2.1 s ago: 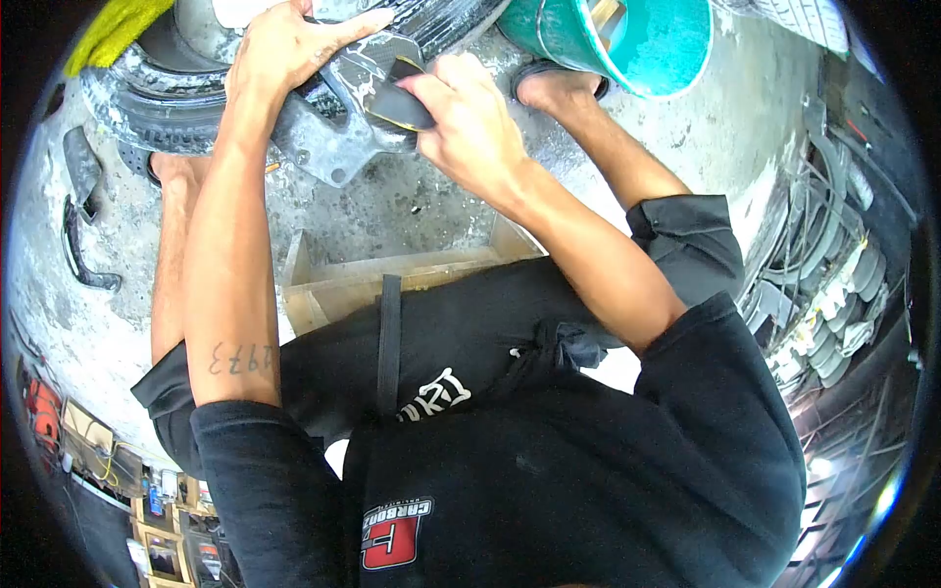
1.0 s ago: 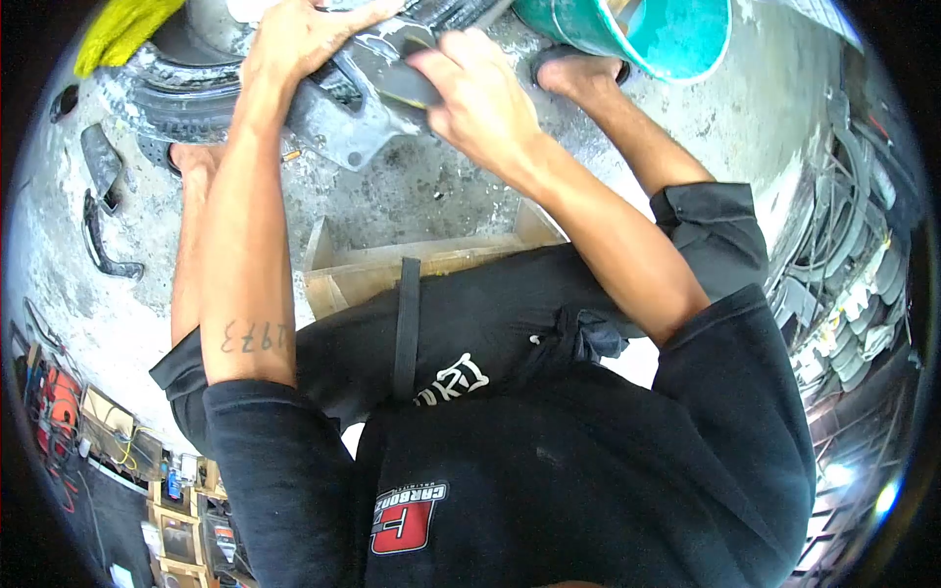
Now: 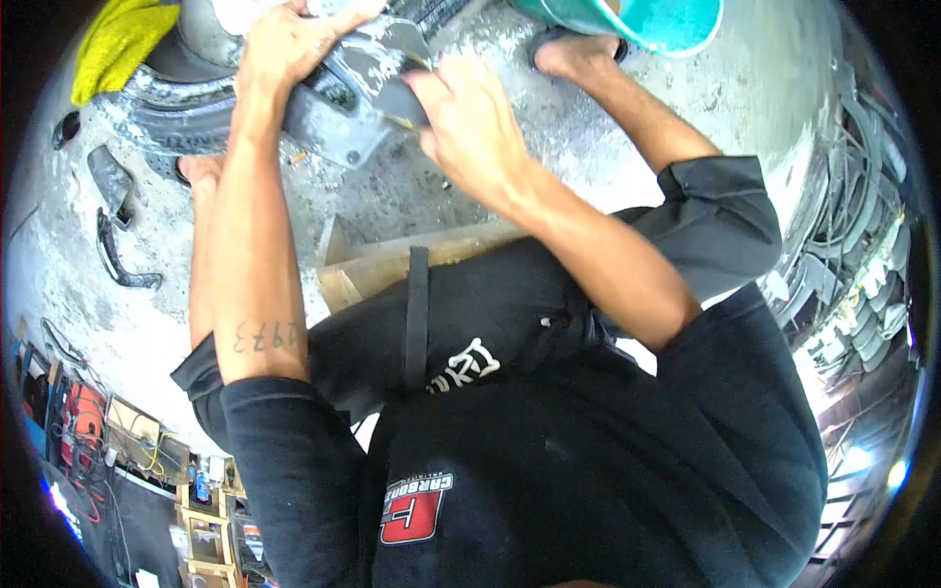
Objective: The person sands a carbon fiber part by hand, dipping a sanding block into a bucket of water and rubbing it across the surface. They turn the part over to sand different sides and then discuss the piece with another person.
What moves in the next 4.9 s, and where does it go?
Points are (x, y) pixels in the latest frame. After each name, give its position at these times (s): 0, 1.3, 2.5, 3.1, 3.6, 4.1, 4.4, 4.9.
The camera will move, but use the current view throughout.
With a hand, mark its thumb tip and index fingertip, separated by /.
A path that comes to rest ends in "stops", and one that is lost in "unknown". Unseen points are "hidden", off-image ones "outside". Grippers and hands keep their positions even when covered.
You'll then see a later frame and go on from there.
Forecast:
gray carbon fiber plate: (353, 88) (352, 77) (240, 49) (283, 66) (295, 75) (346, 76) (367, 78) (381, 75)
sanding block wrapped in black sandpaper: (403, 97) (417, 40) (565, 106) (551, 107) (562, 110) (599, 35) outside (447, 95)
left hand: (358, 11)/(284, 13) (363, 12)/(285, 4) outside/(302, 12) outside/(339, 20) outside/(334, 16) unknown
right hand: (421, 117)/(417, 99) (429, 69)/(420, 36) (553, 120)/(544, 72) (540, 122)/(525, 81) (552, 99)/(531, 87) unknown

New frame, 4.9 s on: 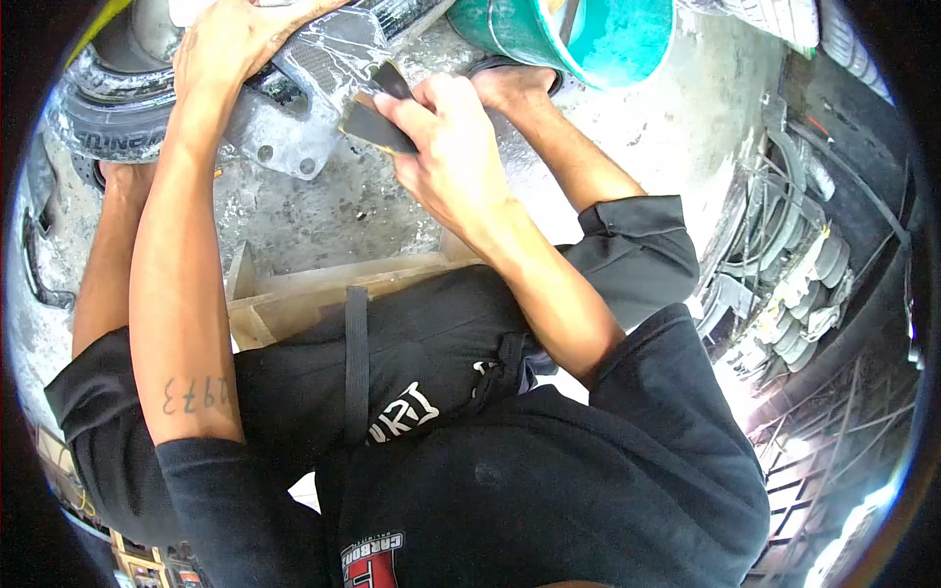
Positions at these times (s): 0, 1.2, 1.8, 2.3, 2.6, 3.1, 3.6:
gray carbon fiber plate: (312, 88) (296, 97) (295, 103) (310, 88) (310, 88) (288, 101) (307, 88)
sanding block wrapped in black sandpaper: (379, 116) (329, 80) (323, 69) (370, 100) (372, 105) (324, 74) (369, 109)
left hand: (330, 2)/(236, 5) (338, 1)/(246, 15) (334, 2)/(248, 20) outside/(241, 12) outside outside/(249, 17) outside/(251, 3)
right hand: (395, 144)/(383, 102) (366, 96)/(363, 82) (359, 92)/(356, 71) (375, 112)/(374, 85) (382, 116)/(383, 91) (359, 94)/(361, 74) (379, 114)/(376, 92)

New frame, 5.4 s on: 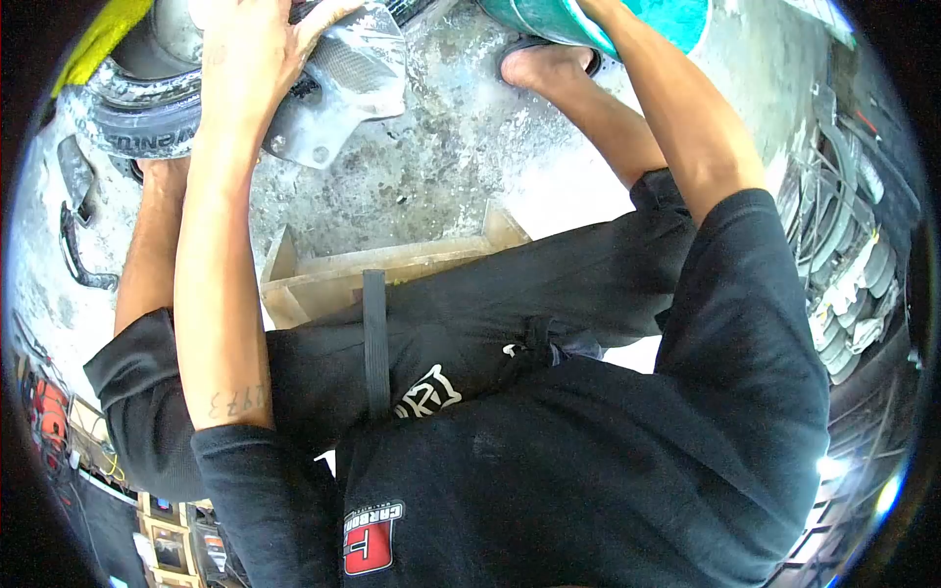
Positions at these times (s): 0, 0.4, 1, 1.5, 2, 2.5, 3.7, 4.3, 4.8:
gray carbon fiber plate: (341, 82) (344, 56) (309, 102) (298, 89) (313, 83) (346, 98) (427, 84) (340, 94) (320, 54)
sanding block wrapped in black sandpaper: hidden hidden (444, 119) (434, 134) (432, 132) (435, 168) (462, 142) (418, 140) (409, 146)
left hand: (347, 15)/outside (352, 106)/(325, 1) (288, 153)/(293, 84) (271, 152)/(283, 64) (277, 128)/outside (323, 159)/(365, 7) (477, 124)/outside (359, 131)/(208, 48) (349, 93)/(181, 21)
right hand: outside (481, 19)/(469, 5) (440, 131)/(429, 61) (437, 141)/(421, 61) (437, 140)/(417, 68) (440, 176)/(385, 82) (474, 156)/(462, 126) (417, 151)/(399, 56) (419, 160)/(378, 72)

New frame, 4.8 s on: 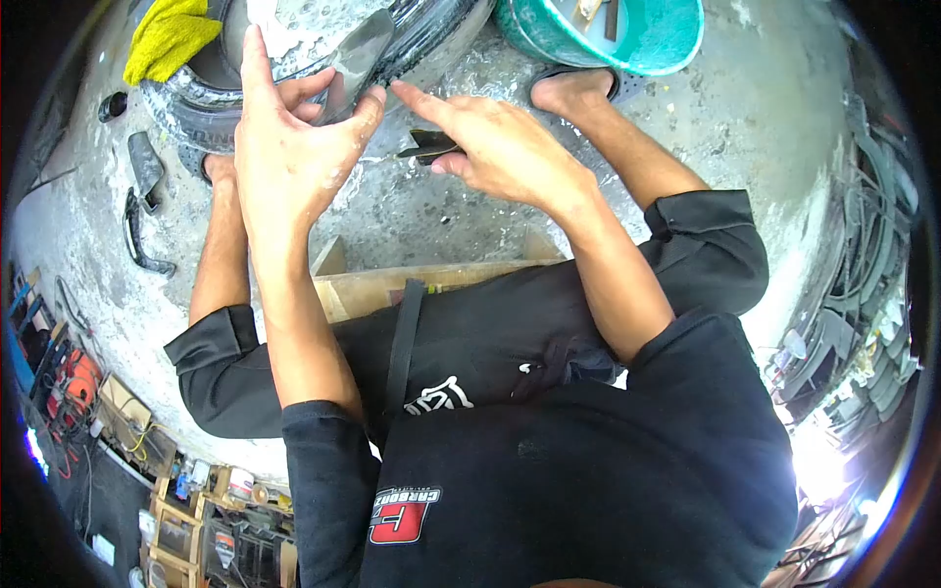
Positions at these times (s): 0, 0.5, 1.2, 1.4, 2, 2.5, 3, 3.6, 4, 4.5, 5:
gray carbon fiber plate: (353, 68) (351, 77) (366, 87) (369, 90) (343, 83) (346, 97) (334, 94) (340, 95) (353, 112) (349, 94) (349, 104)
sanding block wrapped in black sandpaper: (429, 146) (428, 145) (452, 113) (459, 143) (516, 166) (507, 172) (501, 177) (499, 187) (495, 192) (580, 14) (582, 23)
left hand: (374, 96)/(254, 38) (376, 113)/(265, 40) (385, 124)/(291, 28) (384, 130)/(292, 30) (357, 121)/(273, 35) (357, 134)/(276, 42) (343, 131)/(265, 46) (347, 134)/(271, 44) (369, 153)/(294, 55) (385, 139)/(350, 61) (339, 30)/(299, 19)
right hand: (439, 160)/(401, 85) (434, 162)/(393, 91) (479, 122)/(393, 78) (487, 145)/(407, 101) (506, 191)/(504, 159) (499, 194)/(511, 178) (496, 197)/(503, 182) (495, 203)/(502, 190) (491, 209)/(497, 193) outside outside

